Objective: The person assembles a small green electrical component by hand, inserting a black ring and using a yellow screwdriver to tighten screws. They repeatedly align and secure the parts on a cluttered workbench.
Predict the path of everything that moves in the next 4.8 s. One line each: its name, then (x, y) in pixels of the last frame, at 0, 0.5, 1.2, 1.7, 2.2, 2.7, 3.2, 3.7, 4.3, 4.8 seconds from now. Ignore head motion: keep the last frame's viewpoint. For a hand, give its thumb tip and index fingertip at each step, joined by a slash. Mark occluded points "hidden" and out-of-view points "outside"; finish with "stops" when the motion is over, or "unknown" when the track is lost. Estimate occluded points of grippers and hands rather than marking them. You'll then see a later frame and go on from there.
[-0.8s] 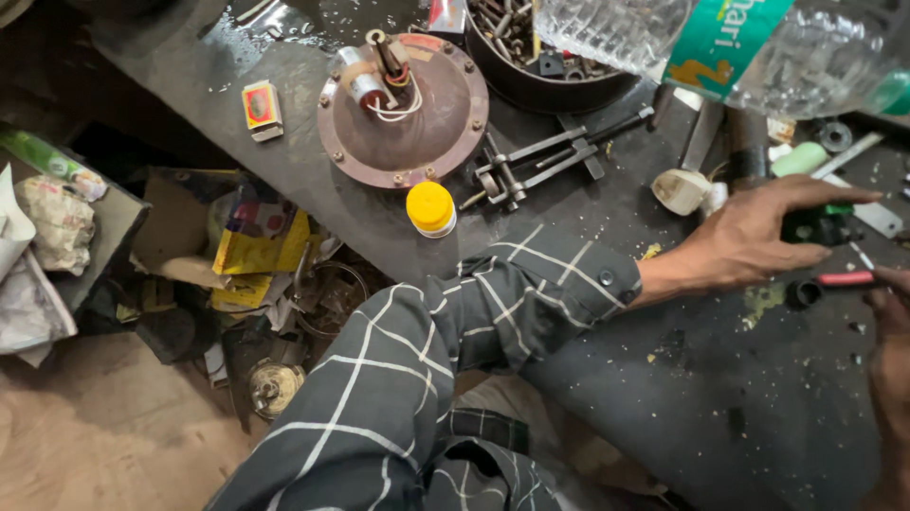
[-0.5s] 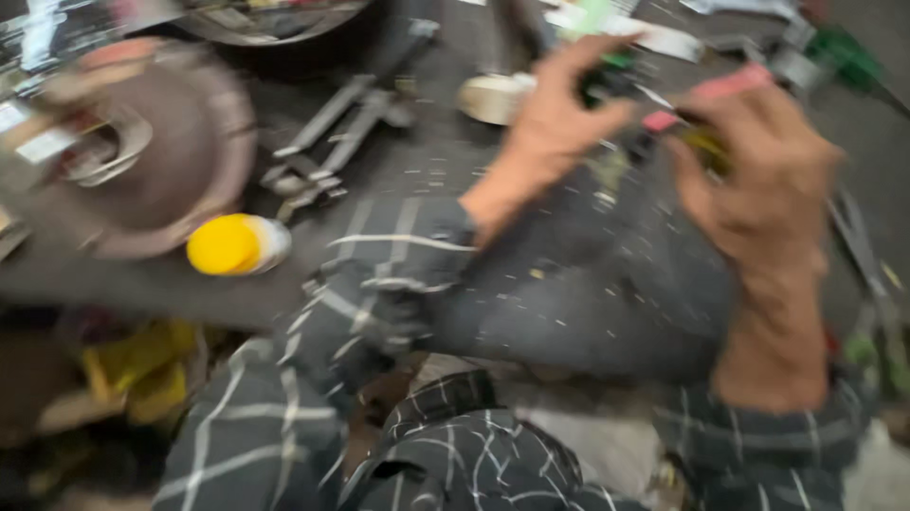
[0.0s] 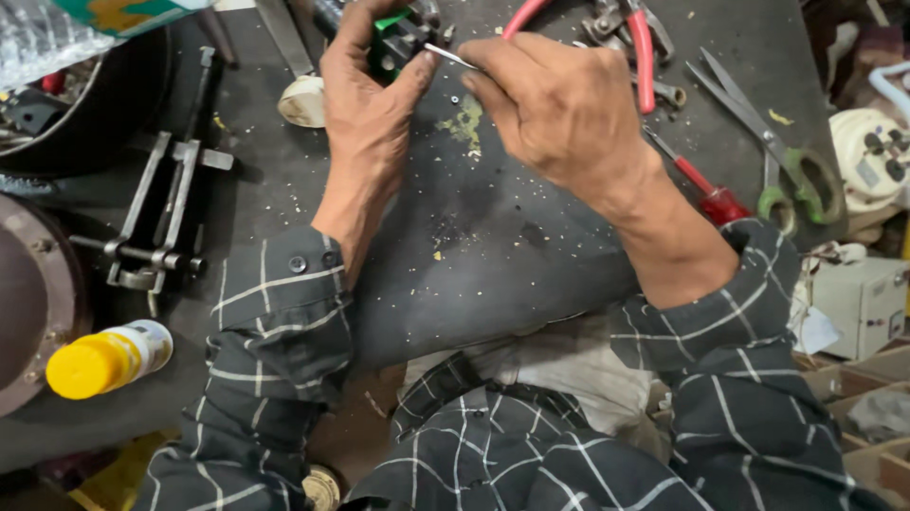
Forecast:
green and black electrical switch component: (398, 40) (388, 42) (390, 29) (409, 28) (444, 15) stops
yellow-handled screwdriver: (469, 65) (480, 76) (452, 55) (512, 29) (519, 18) (520, 17) (521, 14) (512, 21) outside (527, 14)
left hand: (435, 58)/(414, 11) (427, 57)/(405, 12) (429, 48)/outside (429, 43)/outside (417, 27)/outside (421, 28)/outside (418, 29)/outside (420, 32)/outside (462, 43)/outside (459, 39)/outside
right hand: (473, 83)/(467, 52) (465, 81)/(464, 57) (460, 63)/(459, 48) (468, 78)/(477, 6) (459, 54)/outside (456, 51)/outside (454, 49)/outside (453, 47)/outside outside (543, 33)/(544, 6)

